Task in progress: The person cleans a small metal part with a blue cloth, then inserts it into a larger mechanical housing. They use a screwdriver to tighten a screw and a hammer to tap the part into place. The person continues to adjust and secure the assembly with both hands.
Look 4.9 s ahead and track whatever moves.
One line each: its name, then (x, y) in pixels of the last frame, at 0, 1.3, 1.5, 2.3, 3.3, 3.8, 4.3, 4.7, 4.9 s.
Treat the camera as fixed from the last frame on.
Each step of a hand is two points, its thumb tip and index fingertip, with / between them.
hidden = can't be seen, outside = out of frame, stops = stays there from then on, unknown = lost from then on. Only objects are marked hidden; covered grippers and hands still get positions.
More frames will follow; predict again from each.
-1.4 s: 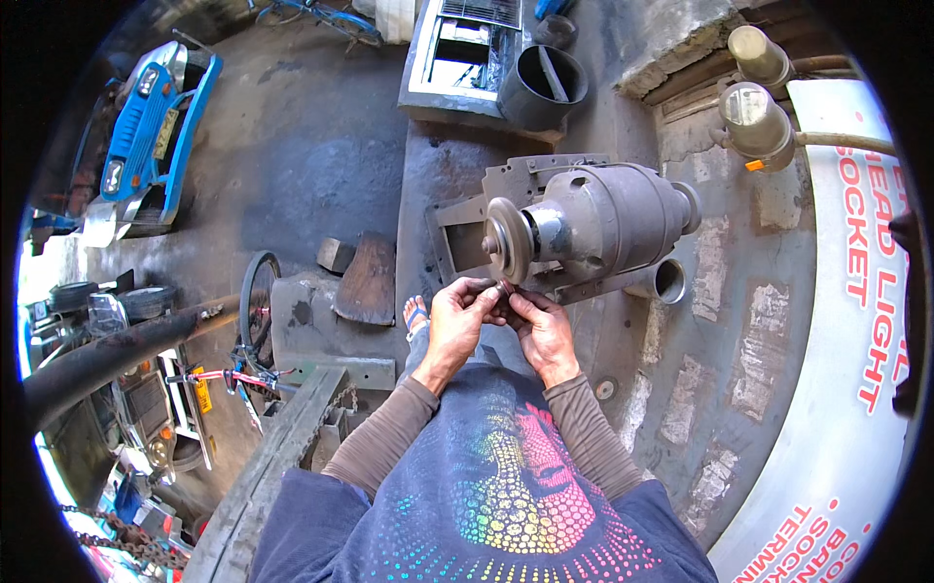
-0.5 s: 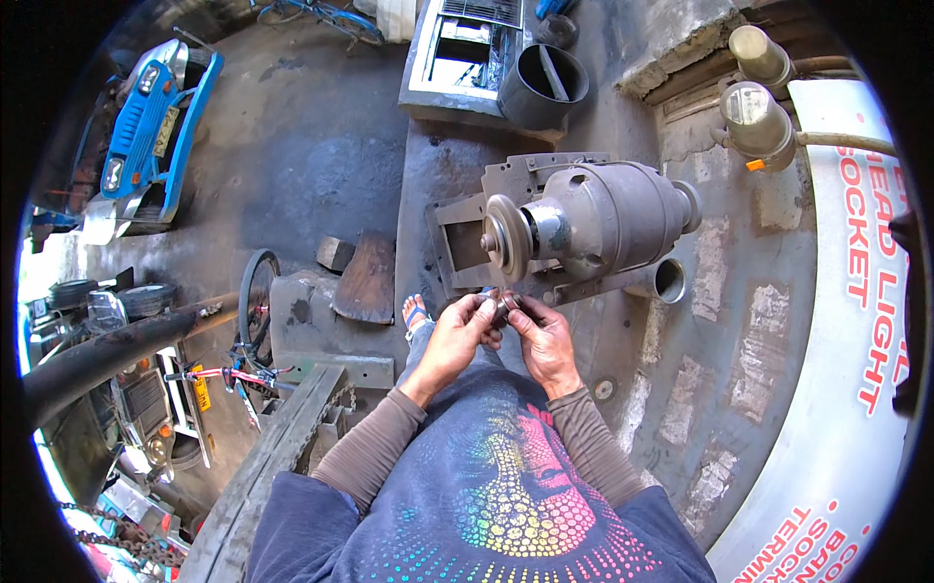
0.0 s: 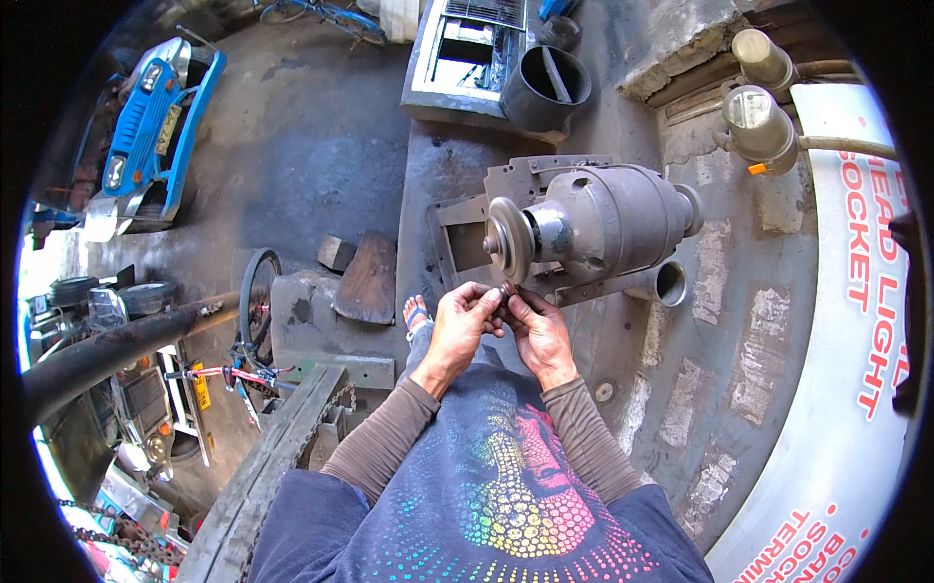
metal solenoid plunger with copper disc: (504, 297) (505, 299) (506, 298) (481, 391) outside outside outside outside outside
left hand: (497, 292)/(502, 296) (510, 308)/(503, 298) (512, 307)/(504, 297) (488, 397)/(472, 392) outside outside outside outside outside
right hand: (515, 296)/(504, 284) (521, 297)/(509, 294) (520, 295)/(507, 293) (587, 248)/(579, 252) outside outside outside outside outside

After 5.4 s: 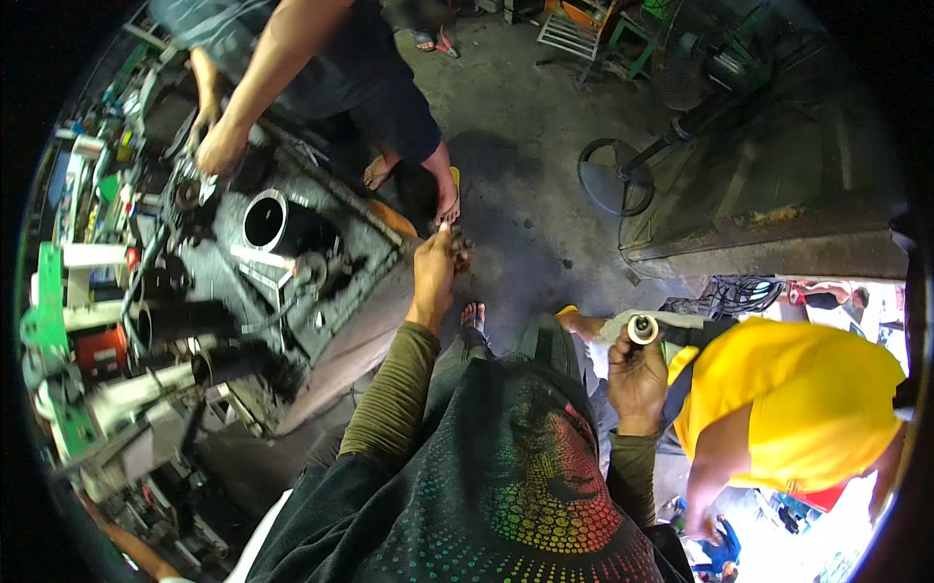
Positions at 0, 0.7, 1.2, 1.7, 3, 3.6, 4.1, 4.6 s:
metal solenoid plunger with copper disc: (642, 331) outside outside outside (134, 59) (135, 60) stops
blue cloth: hidden (179, 52) (179, 52) (179, 52) (175, 75) (174, 69) (185, 64) (185, 65)
left hand: (443, 226)/(460, 238) (460, 24)/(468, 35) outside/(391, 1) (251, 18)/(242, 34) (180, 69)/(172, 76) (179, 65)/(173, 71) (180, 64)/(172, 77) (186, 63)/(178, 73)
right hand: (658, 333)/(641, 322) outside outside outside (132, 63)/(131, 66) (136, 61)/(131, 66) (142, 58)/(136, 66) (145, 61)/(129, 82)

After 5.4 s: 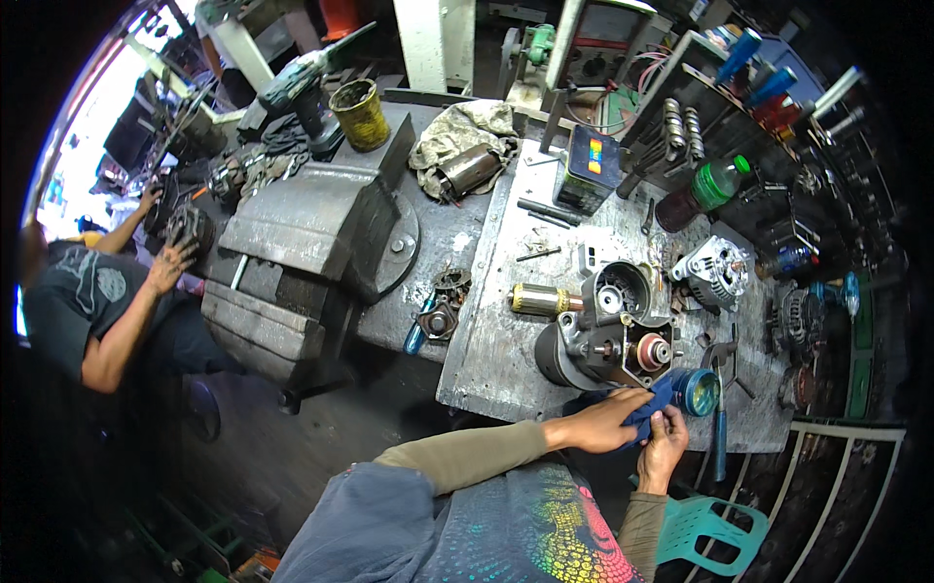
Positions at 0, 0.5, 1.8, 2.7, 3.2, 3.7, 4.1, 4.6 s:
blue cloth: (642, 408) (636, 406) (656, 399) (626, 427) (636, 420) (634, 425) (659, 400) (645, 403)
dark metal solenoid end cover: (436, 322) (435, 318) hidden (629, 425) (643, 427) (647, 435) (646, 422) (643, 407)
left hand: (635, 432)/(653, 393) (442, 331)/(424, 303) (642, 395)/(632, 385) (627, 392)/(630, 407) (639, 386)/(633, 409) (639, 411)/(632, 432) (652, 397)/(633, 404) (635, 385)/(639, 398)
right hand: (648, 412)/(652, 409) (654, 419)/(646, 395) (646, 409)/(644, 392) (634, 394)/(621, 399) (639, 398)/(626, 398) (636, 399)/(628, 403) (634, 413)/(662, 390) (662, 403)/(658, 396)

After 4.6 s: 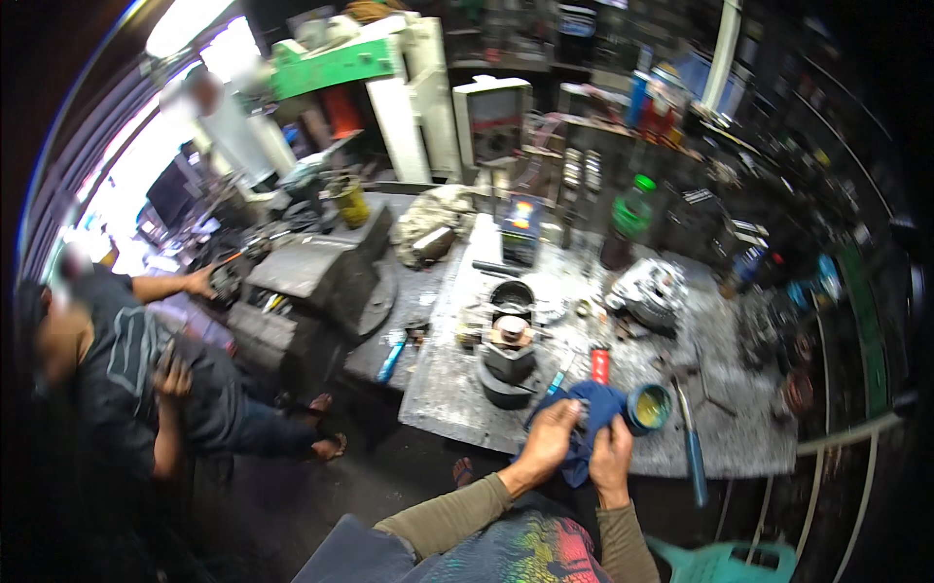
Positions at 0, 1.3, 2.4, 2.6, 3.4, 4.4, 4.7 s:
blue cloth: (587, 420) (583, 424) (522, 347) stops
dark metal solenoid end cover: (576, 418) (528, 428) (517, 340) (511, 337) (514, 345) (589, 338) (565, 337)
left hand: (575, 403)/(585, 419) (510, 402)/(533, 404) (504, 375)/(503, 371) (481, 348)/(477, 319) (513, 378)/(510, 324) (500, 327)/(505, 319) (500, 328)/(508, 315)
right hand: (608, 420)/(604, 415) (618, 413)/(620, 396) (532, 362)/(527, 321) (531, 360)/(517, 322) (528, 365)/(511, 329) (604, 355)/(599, 314) (569, 352)/(583, 317)

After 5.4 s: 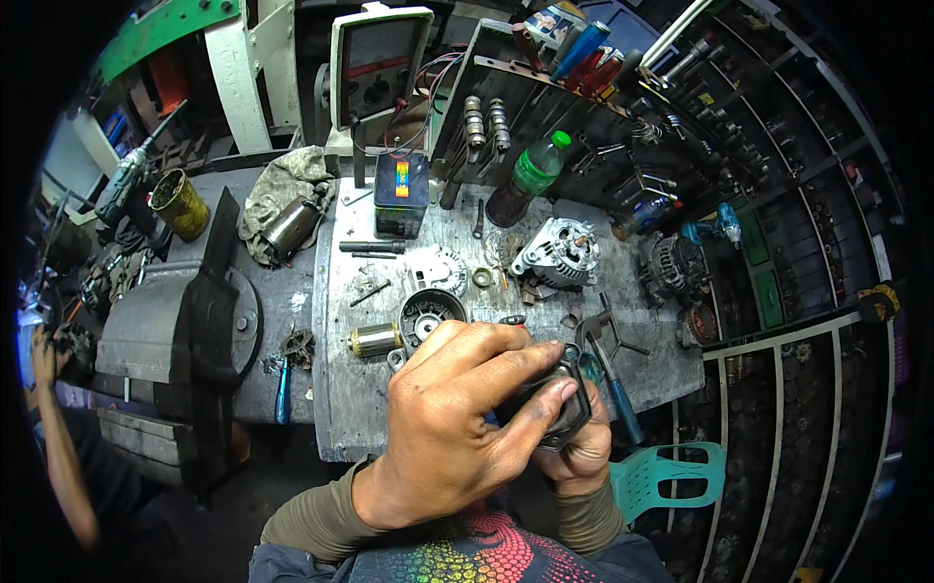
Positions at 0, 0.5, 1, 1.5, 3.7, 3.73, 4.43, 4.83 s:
dark metal solenoid end cover: (558, 401) (556, 406) (497, 391) (455, 379) hidden hidden hidden hidden
left hand: (552, 390)/(548, 350) (555, 397)/(551, 358) (429, 407)/(397, 312) (472, 430)/(430, 335) unknown
right hand: (565, 428)/(538, 365) (561, 429)/(539, 368) (531, 410)/(516, 377) (489, 404)/(460, 365) unknown

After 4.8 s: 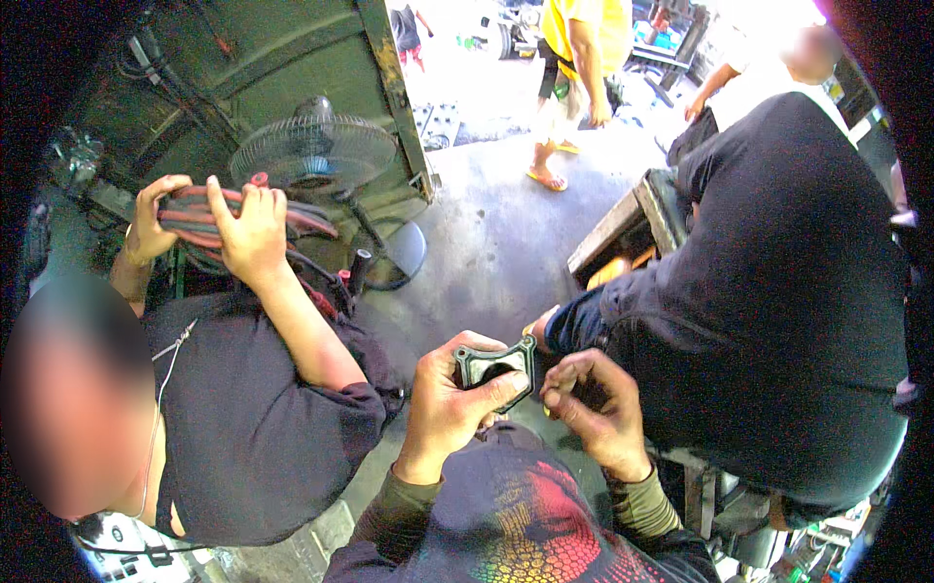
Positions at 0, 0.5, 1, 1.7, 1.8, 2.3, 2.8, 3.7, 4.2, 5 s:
dark metal solenoid end cover: (495, 372) (459, 136) (472, 60) (446, 19) (457, 16) outside (585, 23) (700, 55) (720, 63) (738, 76)
left hand: (518, 373)/(505, 357) (467, 128)/(459, 126) (479, 56)/(476, 58) (451, 15)/(448, 17) (461, 12)/(458, 14) (539, 0)/(538, 2) (590, 25)/(589, 25) (703, 55)/(702, 56) (722, 63)/(720, 64) (737, 74)/(738, 76)
right hand: (544, 395)/(555, 380) (562, 335)/(563, 315) (554, 179)/(556, 174) (554, 120)/(550, 133) (553, 113)/(550, 123) (523, 106)/(520, 111) (560, 82)/(557, 86) (671, 104)/(668, 107) (707, 104)/(705, 106) (751, 105)/(753, 104)

